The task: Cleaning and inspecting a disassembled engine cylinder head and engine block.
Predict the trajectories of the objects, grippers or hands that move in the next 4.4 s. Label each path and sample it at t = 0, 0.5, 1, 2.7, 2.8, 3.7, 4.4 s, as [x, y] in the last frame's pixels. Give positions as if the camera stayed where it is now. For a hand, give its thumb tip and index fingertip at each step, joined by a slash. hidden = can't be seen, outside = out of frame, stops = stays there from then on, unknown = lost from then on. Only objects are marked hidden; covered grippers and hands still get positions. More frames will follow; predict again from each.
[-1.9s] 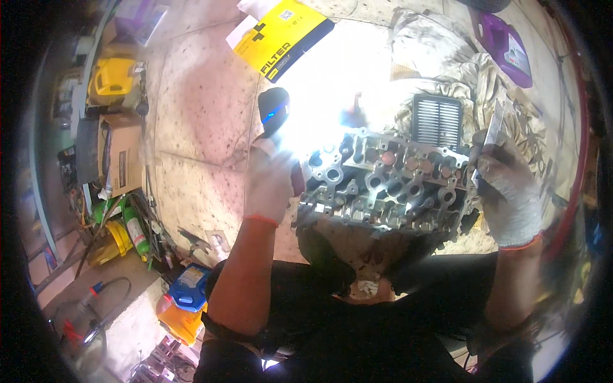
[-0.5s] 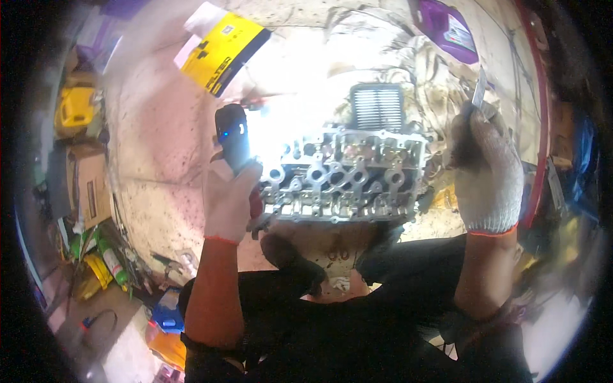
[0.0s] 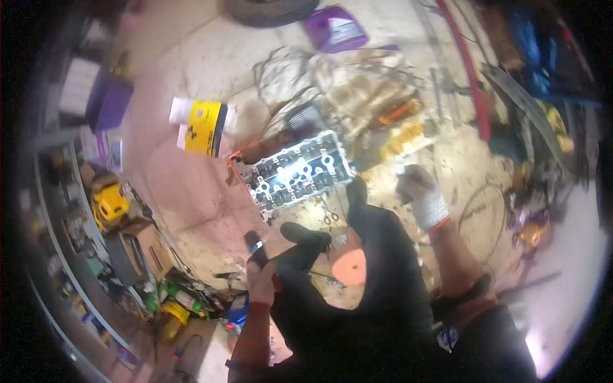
black and red handheld work light: [258, 253] [248, 284] [524, 275] outside outside [487, 367] [471, 369]
left hand: [273, 261]/[268, 259] [251, 293]/[242, 290] [512, 291]/[517, 286] outside outside [484, 368]/[487, 364] [469, 370]/[471, 368]
right hand: [405, 178]/[402, 178] [438, 340]/[437, 338] [399, 348]/[396, 346] outside outside outside [457, 372]/[455, 371]

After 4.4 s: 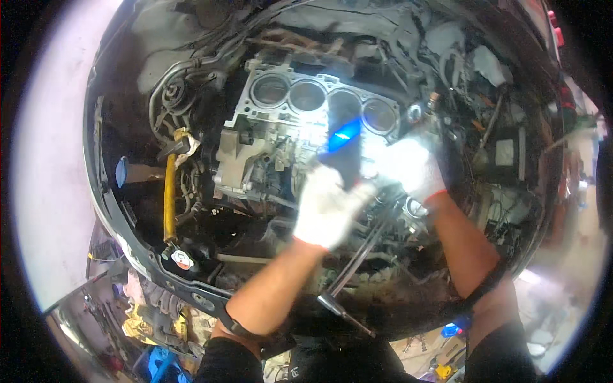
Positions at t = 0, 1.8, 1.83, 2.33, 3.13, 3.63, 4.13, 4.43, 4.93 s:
black and red handheld work light: [344, 148] [366, 147] [367, 146] [358, 139] [355, 140] [360, 140] [380, 157] [385, 161] [392, 161]
left hand: [360, 187]/[349, 185] [376, 194]/[374, 179] [375, 192]/[373, 177] [372, 189]/[367, 166] [366, 177]/[363, 172] [369, 180]/[365, 175] [382, 205]/[385, 187] [384, 204]/[382, 190] [388, 213]/[380, 187]
right hand: [391, 161]/[393, 153] [309, 122]/[310, 112] [309, 121]/[310, 110] [278, 114]/[278, 110] [304, 108]/[305, 102] [307, 115]/[305, 110] [343, 118]/[345, 114] [343, 115]/[345, 112] [358, 119]/[358, 118]

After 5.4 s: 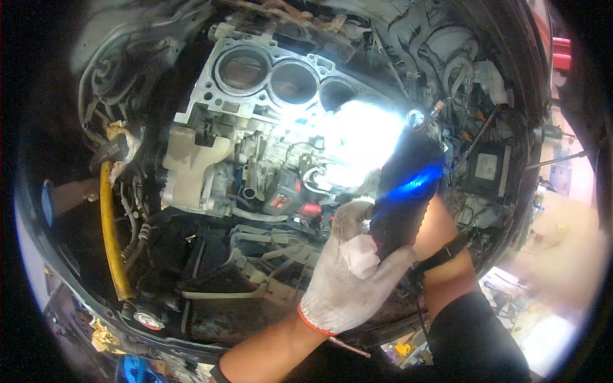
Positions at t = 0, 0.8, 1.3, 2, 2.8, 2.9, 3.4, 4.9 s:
black and red handheld work light: [405, 196] [393, 196] [385, 198] [397, 195] [397, 195] [392, 195] [394, 194] [385, 193]
left hand: [398, 262]/[390, 241] [393, 257]/[374, 232] [392, 258]/[379, 240] [396, 259]/[373, 229] [394, 243]/[387, 246] [390, 243]/[383, 246] [391, 242]/[385, 240] [386, 239]/[375, 225]
right hand: [336, 128]/[334, 121] [333, 146]/[327, 132] [326, 138]/[323, 124] [334, 136]/[330, 121] [335, 134]/[333, 119] [332, 135]/[330, 120] [332, 134]/[330, 119] [345, 100]/[347, 90]

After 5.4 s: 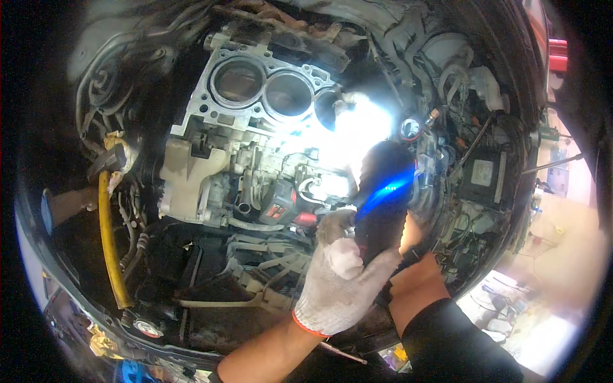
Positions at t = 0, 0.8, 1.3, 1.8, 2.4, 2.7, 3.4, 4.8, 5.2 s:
black and red handheld work light: [383, 204] [376, 202] [374, 201] [374, 201] [377, 201] [377, 200] [379, 200] [407, 202] [392, 198]
left hand: [386, 256]/[385, 254] [383, 249]/[379, 243] [382, 250]/[377, 243] [381, 251]/[382, 248] [385, 251]/[384, 246] [382, 252]/[381, 249] [385, 250]/[383, 242] [397, 271]/[397, 246] [389, 268]/[387, 245]
right hand: [334, 105]/[337, 97] [346, 107]/[349, 98] [350, 125]/[356, 115] [365, 171]/[370, 159] [364, 177]/[368, 164] [363, 176]/[367, 164] [363, 176]/[367, 164] [353, 99]/[356, 96] [339, 97]/[341, 94]

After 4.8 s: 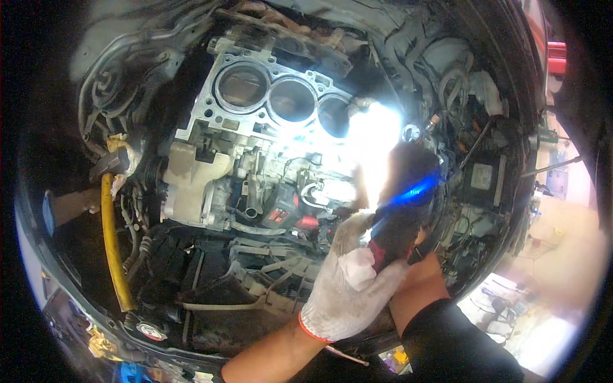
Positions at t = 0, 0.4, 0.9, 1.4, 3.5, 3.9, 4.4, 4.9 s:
black and red handheld work light: [405, 205] [391, 202] [388, 202] [368, 200] [357, 202] [358, 201] stops
left hand: [397, 272]/[396, 248] [389, 269]/[387, 247] [389, 267]/[384, 247] [373, 260]/[373, 242] [365, 252]/[369, 246] [369, 255]/[366, 257] [372, 251]/[371, 245] [371, 250]/[376, 245]
right hand: [351, 106]/[354, 102] [338, 104]/[340, 100] [333, 106]/[336, 101] [324, 110]/[325, 107] [327, 113]/[325, 111] [323, 104]/[320, 101] [321, 110]/[318, 106] [319, 113]/[315, 108]

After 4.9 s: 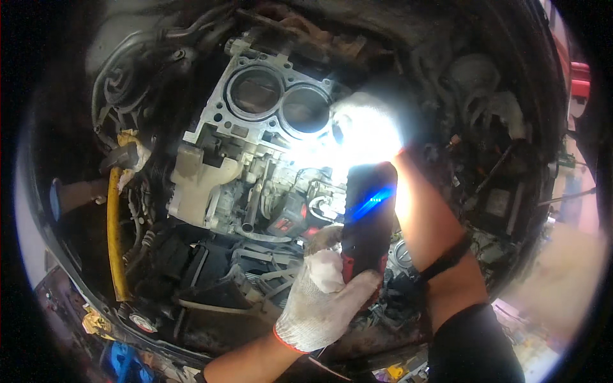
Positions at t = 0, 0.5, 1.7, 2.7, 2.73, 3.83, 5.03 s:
black and red handheld work light: [369, 220] [397, 243] [392, 248] [392, 250] [395, 250] [400, 248] [364, 278]
left hand: [373, 278]/[380, 272] [369, 288]/[368, 275] [373, 299]/[379, 272] [363, 302]/[360, 253] [364, 303]/[362, 252] [372, 300]/[369, 247] [341, 314]/[340, 278]
right hand: [341, 123]/[337, 117] [392, 141]/[390, 132] [379, 156]/[380, 153] [378, 148]/[375, 145] [381, 150]/[378, 147] [370, 156]/[364, 150] [396, 352]/[395, 341]

